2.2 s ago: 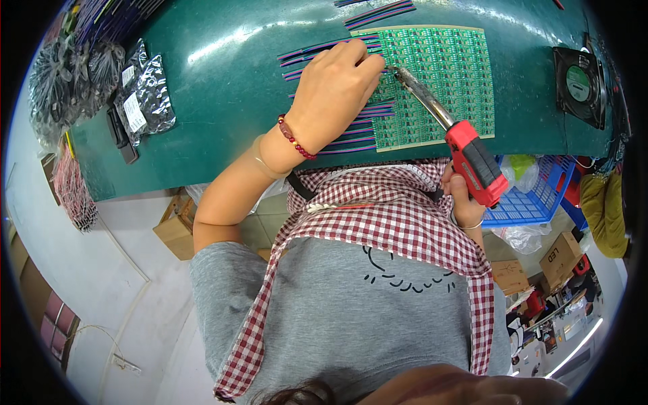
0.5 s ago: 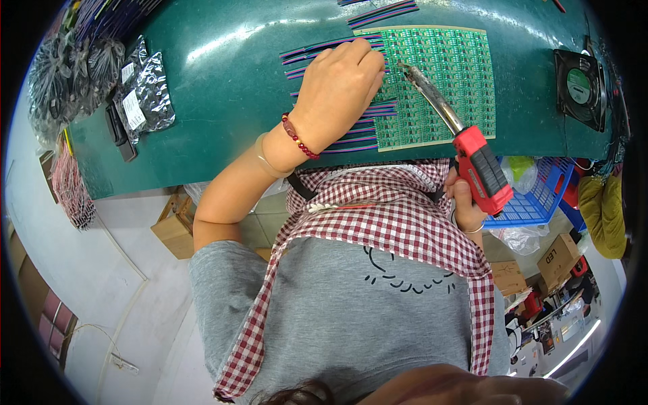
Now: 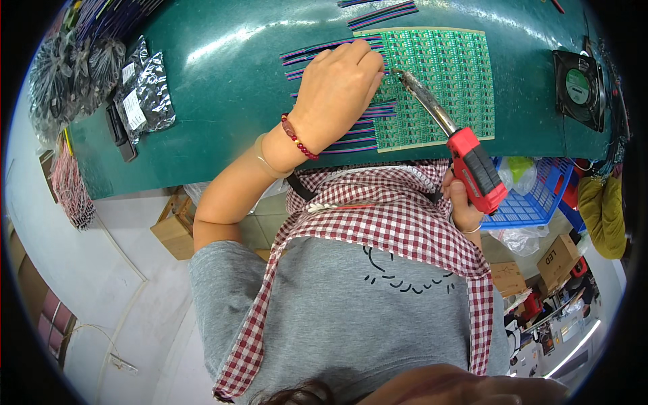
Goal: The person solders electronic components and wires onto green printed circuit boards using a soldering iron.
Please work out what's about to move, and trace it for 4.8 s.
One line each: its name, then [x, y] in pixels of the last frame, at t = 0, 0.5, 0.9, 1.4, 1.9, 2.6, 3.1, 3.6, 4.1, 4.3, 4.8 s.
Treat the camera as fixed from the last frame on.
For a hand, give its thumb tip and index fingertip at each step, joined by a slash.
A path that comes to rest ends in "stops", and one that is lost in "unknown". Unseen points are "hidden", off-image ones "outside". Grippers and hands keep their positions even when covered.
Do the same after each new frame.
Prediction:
red and black soldering gun: [463, 145] [468, 147] [463, 147] [461, 148] [458, 119] [481, 131] [456, 143] [450, 138] [467, 140] [472, 141] [483, 145]
left hand: [378, 73]/[375, 70] [378, 74]/[374, 69] [378, 74]/[376, 69] [379, 75]/[374, 71] [373, 74]/[367, 71] [368, 71]/[362, 67] [372, 70]/[369, 67] unknown
right hand: [448, 183]/[452, 162] [449, 183]/[451, 166] [443, 182]/[445, 171] [443, 183]/[443, 174] [444, 154]/[453, 147] [467, 165]/[453, 171] [444, 178]/[438, 168] [434, 172]/[435, 167] [452, 175]/[444, 168] [454, 177]/[450, 167] [464, 181]/[465, 152]

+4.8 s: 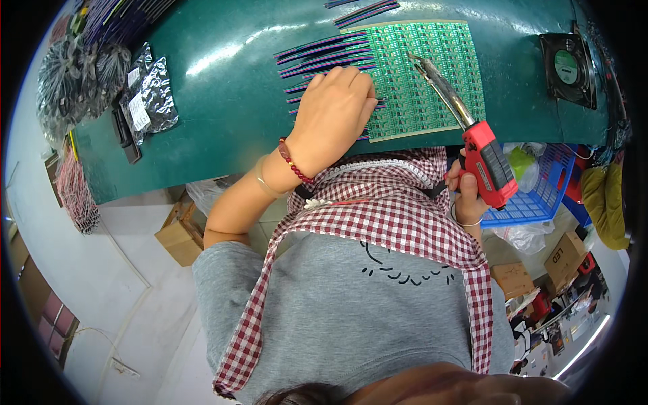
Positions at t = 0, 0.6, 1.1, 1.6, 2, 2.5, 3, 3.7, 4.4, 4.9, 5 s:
red and black soldering gun: [479, 138] [482, 139] [484, 139] [461, 133] [455, 134] [469, 137] [457, 139] [456, 143] [454, 145] [459, 143] [460, 142]
left hand: [370, 101]/[365, 97] [373, 105]/[369, 101] [368, 102]/[365, 99] [370, 75]/[365, 71] stops
right hand: [461, 175]/[462, 146] [462, 176]/[461, 149] [463, 177]/[462, 149] [452, 172]/[449, 145] [443, 175]/[440, 158] [455, 176]/[453, 149] [445, 175]/[446, 158] [441, 178]/[440, 168] [441, 180]/[440, 171] [444, 181]/[440, 163] [444, 181]/[440, 163]

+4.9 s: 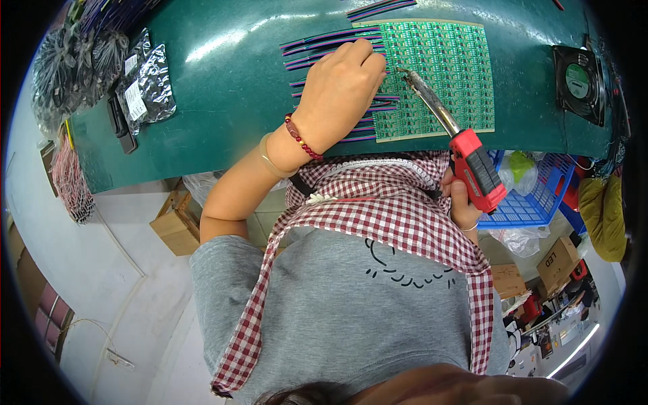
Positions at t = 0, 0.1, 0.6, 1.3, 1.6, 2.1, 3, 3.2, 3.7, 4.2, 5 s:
red and black soldering gun: [465, 146] [466, 145] [472, 145] [474, 148] [465, 149] [471, 151] [464, 153] [460, 153] [465, 155] [468, 156] [479, 154]
left hand: [381, 75]/[375, 71] [380, 75]/[375, 71] [376, 85]/[375, 80] [378, 83]/[377, 78] [379, 83]/[378, 78] [379, 83]/[378, 78] [379, 82]/[378, 78] [379, 82]/[378, 78] [381, 83]/[378, 78] [381, 81]/[378, 78] [375, 100]/[373, 96]
right hand: [447, 184]/[444, 165] [448, 183]/[444, 165] [454, 181]/[459, 152] [458, 185]/[454, 168] [450, 187]/[453, 161] [451, 186]/[447, 178] [446, 187]/[446, 178] [442, 186]/[444, 175] [445, 188]/[444, 179] [448, 190]/[447, 182] [458, 189]/[455, 177]

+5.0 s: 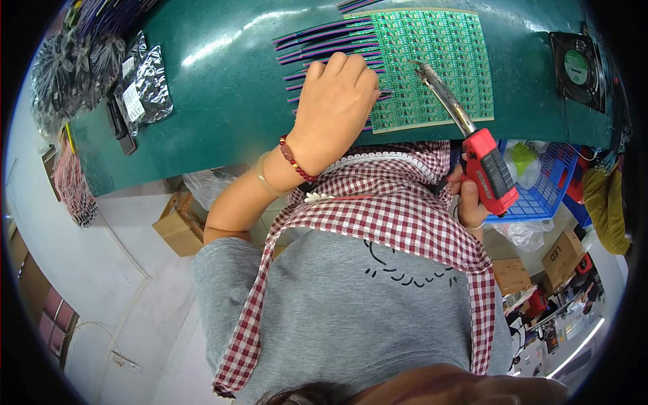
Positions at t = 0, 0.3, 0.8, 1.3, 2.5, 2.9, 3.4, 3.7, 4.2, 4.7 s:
red and black soldering gun: [480, 145] [478, 147] [464, 150] [463, 150] [462, 153] [465, 154] [467, 156] [467, 157] [477, 157] [465, 156]
right hand: [459, 182]/[455, 169] [458, 183]/[454, 172] [448, 184]/[446, 173] [444, 183]/[445, 174] [444, 187]/[444, 178] [446, 187]/[445, 179] [447, 188]/[447, 180] [447, 189]/[448, 179] [455, 189]/[453, 179] [450, 192]/[450, 171]

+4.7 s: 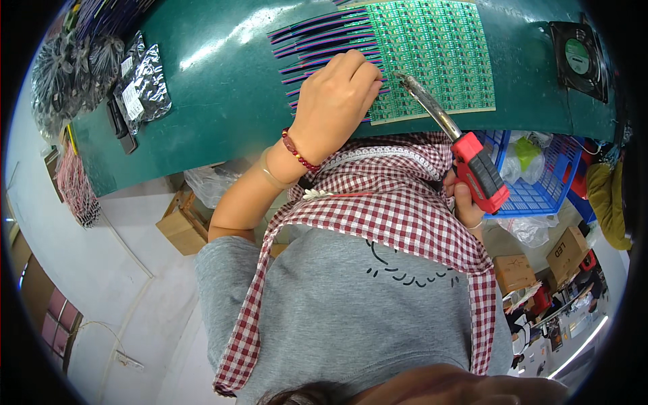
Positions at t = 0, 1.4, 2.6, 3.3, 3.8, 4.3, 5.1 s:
red and black soldering gun: [467, 148] [464, 151] [465, 153] [471, 152] [479, 152] [471, 155] [469, 157]
right hand: [452, 185]/[452, 164] [447, 185]/[446, 177] [445, 187]/[447, 178] [452, 186]/[451, 175] [460, 187]/[457, 175] [454, 190]/[450, 178] [449, 191]/[449, 182]

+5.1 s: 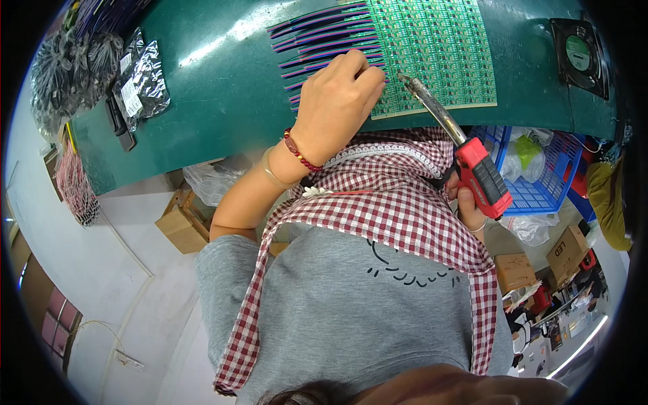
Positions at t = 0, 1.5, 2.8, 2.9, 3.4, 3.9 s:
right hand: [451, 188]/[450, 179] [463, 190]/[455, 180] [456, 186]/[453, 176] [453, 185]/[451, 176] [463, 189]/[462, 168] [462, 190]/[457, 176]

